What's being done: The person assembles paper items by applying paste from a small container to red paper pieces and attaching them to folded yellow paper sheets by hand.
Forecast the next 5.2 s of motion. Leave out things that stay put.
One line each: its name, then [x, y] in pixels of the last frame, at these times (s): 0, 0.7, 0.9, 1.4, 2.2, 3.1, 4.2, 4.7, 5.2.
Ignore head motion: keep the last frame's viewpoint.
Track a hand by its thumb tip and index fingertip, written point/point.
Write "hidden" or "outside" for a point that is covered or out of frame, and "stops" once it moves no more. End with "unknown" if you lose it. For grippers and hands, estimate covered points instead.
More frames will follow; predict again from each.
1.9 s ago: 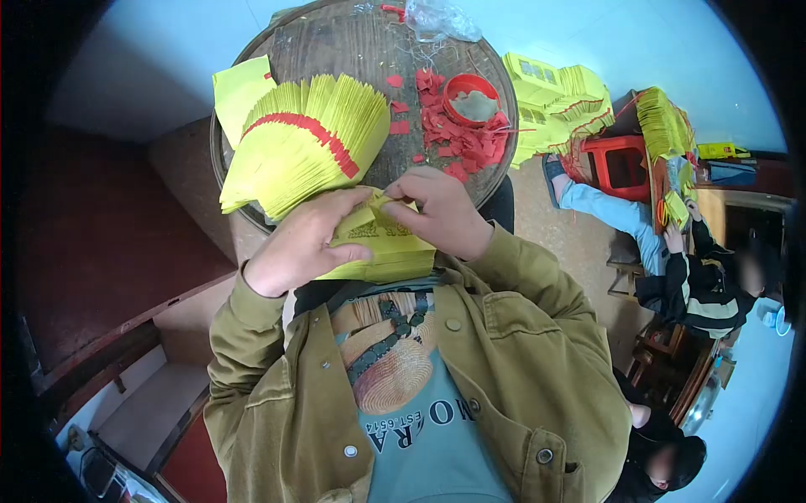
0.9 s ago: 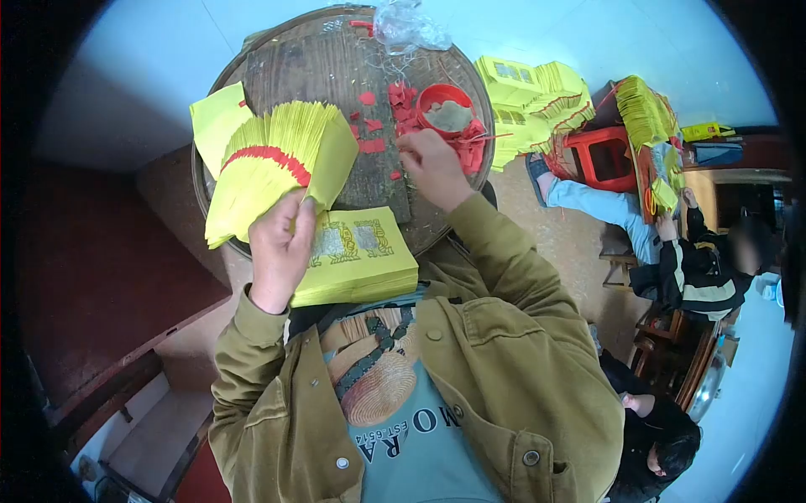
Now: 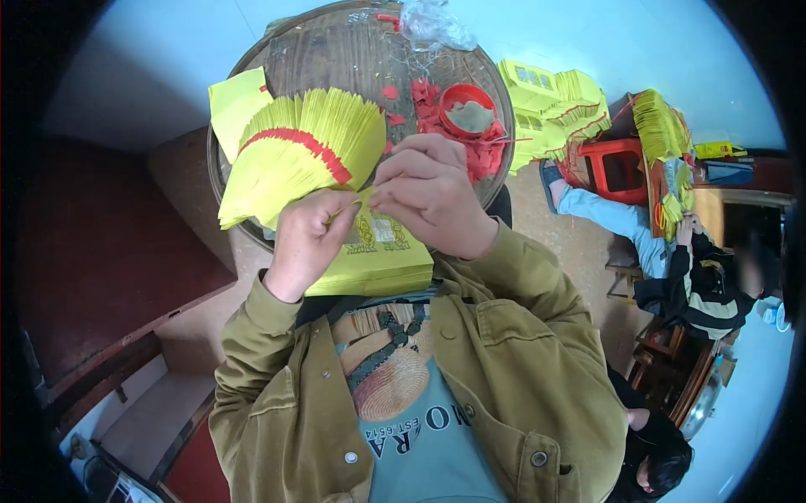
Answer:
yellow paper sheet: [365, 195] [376, 202] [376, 200] [366, 196] [375, 161] hidden hidden hidden hidden
yellow paper sheet: [380, 239] [380, 239] [380, 239] [380, 239] [379, 230] [358, 154] [374, 159] [381, 189] [377, 201]
left hand: [351, 208]/[354, 198] [363, 219]/[351, 206] [357, 213]/[347, 201] [349, 213]/[355, 193] [361, 244]/[369, 211] [327, 190]/[330, 182] [344, 199]/[345, 189] [357, 222]/[357, 209] [358, 214]/[347, 202]
right hand: [381, 204]/[384, 197] [371, 217]/[363, 187] [373, 213]/[370, 187] [386, 194]/[383, 176] [386, 224]/[389, 212] [469, 136]/[475, 127] [370, 204]/[371, 199] [373, 212]/[377, 174] [371, 211]/[366, 179]

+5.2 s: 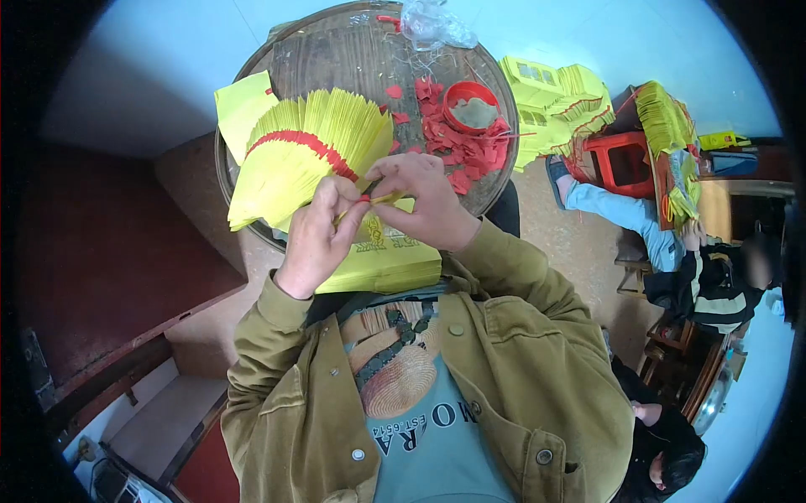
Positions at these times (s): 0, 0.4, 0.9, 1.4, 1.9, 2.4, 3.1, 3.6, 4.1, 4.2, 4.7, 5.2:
yellow paper sheet: [384, 197] [377, 191] [372, 158] hidden hidden hidden hidden hidden hidden hidden hidden hidden
yellow paper sheet: [388, 246] [388, 246] [376, 242] [379, 221] [384, 187] [365, 152] [380, 161] [392, 180] [386, 196] [387, 196] [361, 205] [378, 158]
small red paper piece: hidden hidden [423, 172] [418, 163] [414, 157] [412, 152] [363, 194] [364, 207] [365, 198] [365, 198] [363, 199] hidden
left hand: [366, 210]/[354, 199] [354, 211]/[362, 193] [361, 230]/[366, 205] [360, 218]/[367, 201] [363, 213]/[362, 208] [344, 189]/[344, 181] [357, 205]/[360, 192] [366, 215]/[365, 205] [366, 211]/[356, 203] [363, 206]/[356, 202] [364, 250]/[381, 227] [368, 248]/[375, 217]
right hand: [379, 208]/[372, 176] [391, 195]/[386, 172] [385, 274]/[387, 255] [394, 210]/[394, 199] [384, 187]/[378, 169] [426, 165]/[422, 157] [365, 203]/[373, 197] [389, 190]/[394, 149] [377, 206]/[375, 182] [377, 205]/[377, 181] [392, 189]/[387, 172] [391, 255]/[397, 246]

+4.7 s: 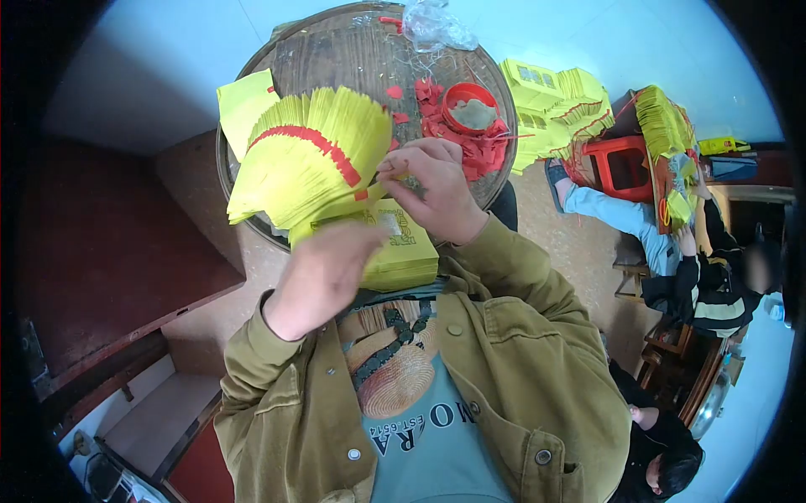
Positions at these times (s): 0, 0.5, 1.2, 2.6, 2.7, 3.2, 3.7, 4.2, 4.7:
yellow paper sheet: [359, 201] [377, 155] hidden hidden hidden hidden hidden hidden hidden
yellow paper sheet: [399, 235] [375, 243] [375, 210] [372, 151] [381, 156] [382, 184] [380, 194] [379, 188] [376, 155]
yellow paper sheet: hidden hidden hidden [388, 231] [388, 231] [388, 231] [388, 231] [388, 231] [370, 244]
small red paper piece: hidden hidden hidden [409, 157] [404, 163] [365, 211] [366, 196] hidden hidden
left hand: [361, 244]/[378, 222] [365, 244]/[372, 213] [361, 221]/[364, 213] [346, 187]/[348, 178] [349, 190]/[349, 180] [368, 219]/[366, 207] [367, 204]/[352, 190] [360, 206]/[367, 192] [366, 239]/[369, 206]
right hand: [390, 186]/[385, 169] [388, 252]/[394, 243] [378, 209]/[369, 195] [409, 168]/[407, 163] [398, 182]/[396, 176] [378, 206]/[382, 180] [378, 204]/[370, 176] [392, 186]/[387, 170] [391, 270]/[396, 257]

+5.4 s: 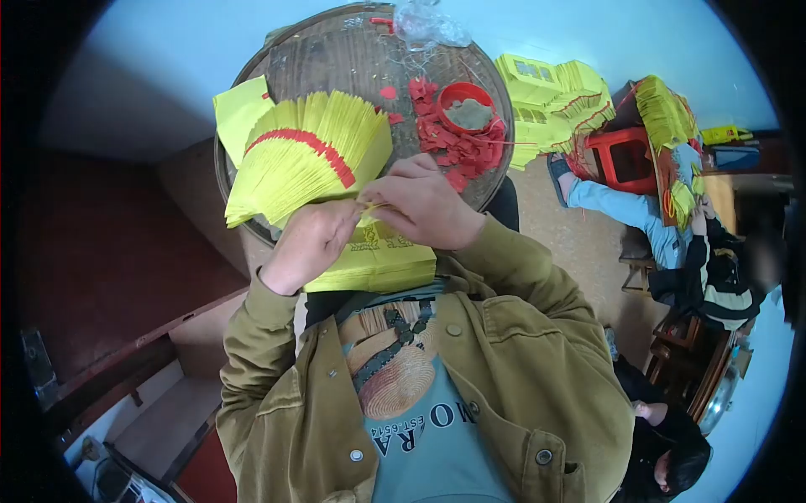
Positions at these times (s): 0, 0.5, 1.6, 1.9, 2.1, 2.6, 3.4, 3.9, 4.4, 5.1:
yellow paper sheet: [369, 216] [351, 150] [382, 160] [364, 192] [358, 216] [376, 196] [371, 191] [357, 200] [372, 155] hidden
yellow paper sheet: hidden [385, 232] [385, 232] [385, 232] [385, 232] [385, 232] [385, 232] [385, 232] [375, 234] [371, 213]
small red paper piece: hidden hidden [420, 158] [401, 172] [389, 181] [360, 204] [358, 200] [357, 197] hidden hidden
left hand: [356, 221]/[359, 212] [318, 181]/[322, 173] [351, 195]/[352, 188] [360, 210]/[364, 197] [365, 218]/[367, 205] [361, 214]/[353, 204] [352, 208]/[351, 203] [348, 233]/[356, 213] [363, 246]/[369, 215] [355, 210]/[359, 200]
right hand: [377, 214]/[367, 199] [444, 142]/[446, 132] [423, 152]/[420, 143] [377, 199]/[379, 191] [374, 208]/[372, 194] [376, 207]/[357, 172] [396, 195]/[385, 174] [400, 182]/[391, 166] [387, 259]/[394, 245] [385, 210]/[378, 194]

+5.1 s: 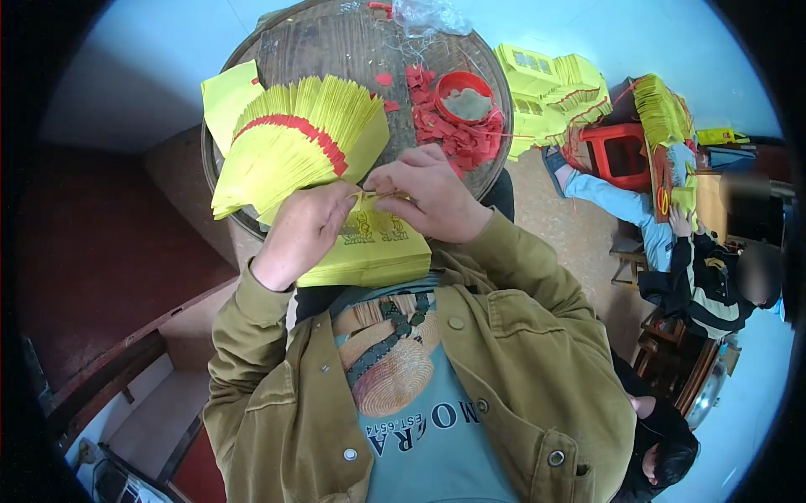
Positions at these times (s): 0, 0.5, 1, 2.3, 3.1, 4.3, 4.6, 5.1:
thin paste stick: [496, 135] [496, 135] [519, 140] [487, 138] [487, 138] [498, 139] stops
yellow paper sheet: [368, 207] [367, 138] [354, 136] [352, 133] [345, 131] [361, 134] stops
small red paper piece: hidden hidden hidden [390, 132] [390, 132] [395, 130] [394, 155] [406, 144]
left hand: [350, 204]/[354, 193] [333, 182]/[337, 171] [316, 174]/[319, 165] [313, 165]/[316, 159] [319, 170]/[321, 163] [330, 173]/[328, 168] stops
right hand: [382, 204]/[374, 187] [439, 138]/[447, 119] [456, 123]/[461, 108] [415, 140]/[414, 121] [416, 142]/[410, 126] [390, 163]/[389, 140] [398, 160]/[389, 150] [402, 170]/[402, 146]

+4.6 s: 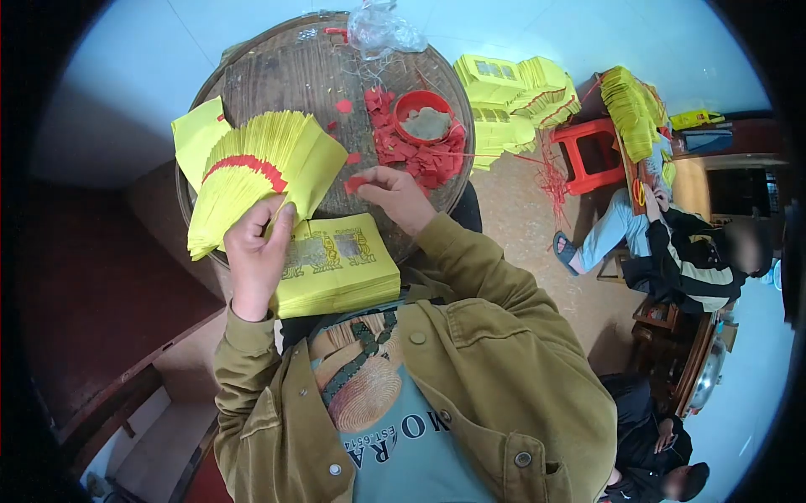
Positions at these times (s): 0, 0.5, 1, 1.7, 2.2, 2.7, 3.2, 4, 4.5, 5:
yellow paper sheet: [315, 170] [316, 175] [318, 175] [316, 197] [347, 201] [338, 217] [330, 211] [338, 229] [328, 222] [326, 216]
small red paper piece: [354, 184] [366, 171] [367, 182] [314, 208] [316, 224] [318, 219] [324, 223] [333, 231] [326, 222] [316, 223]
left hand: [288, 208]/[287, 203] [288, 211]/[288, 205] [289, 210]/[290, 205] [305, 223]/[304, 214] [320, 235]/[313, 226] [317, 227]/[305, 218] [309, 224]/[309, 223] [302, 255]/[307, 233] [313, 232]/[316, 221] [312, 236]/[309, 233]
right hand: [359, 188]/[350, 179] [365, 196]/[363, 172] [366, 189]/[362, 183] [320, 218]/[325, 209] [340, 213]/[337, 177] [332, 228]/[325, 200] [351, 213]/[341, 189] [351, 225]/[341, 212] [338, 224]/[330, 213] [327, 226]/[323, 208]

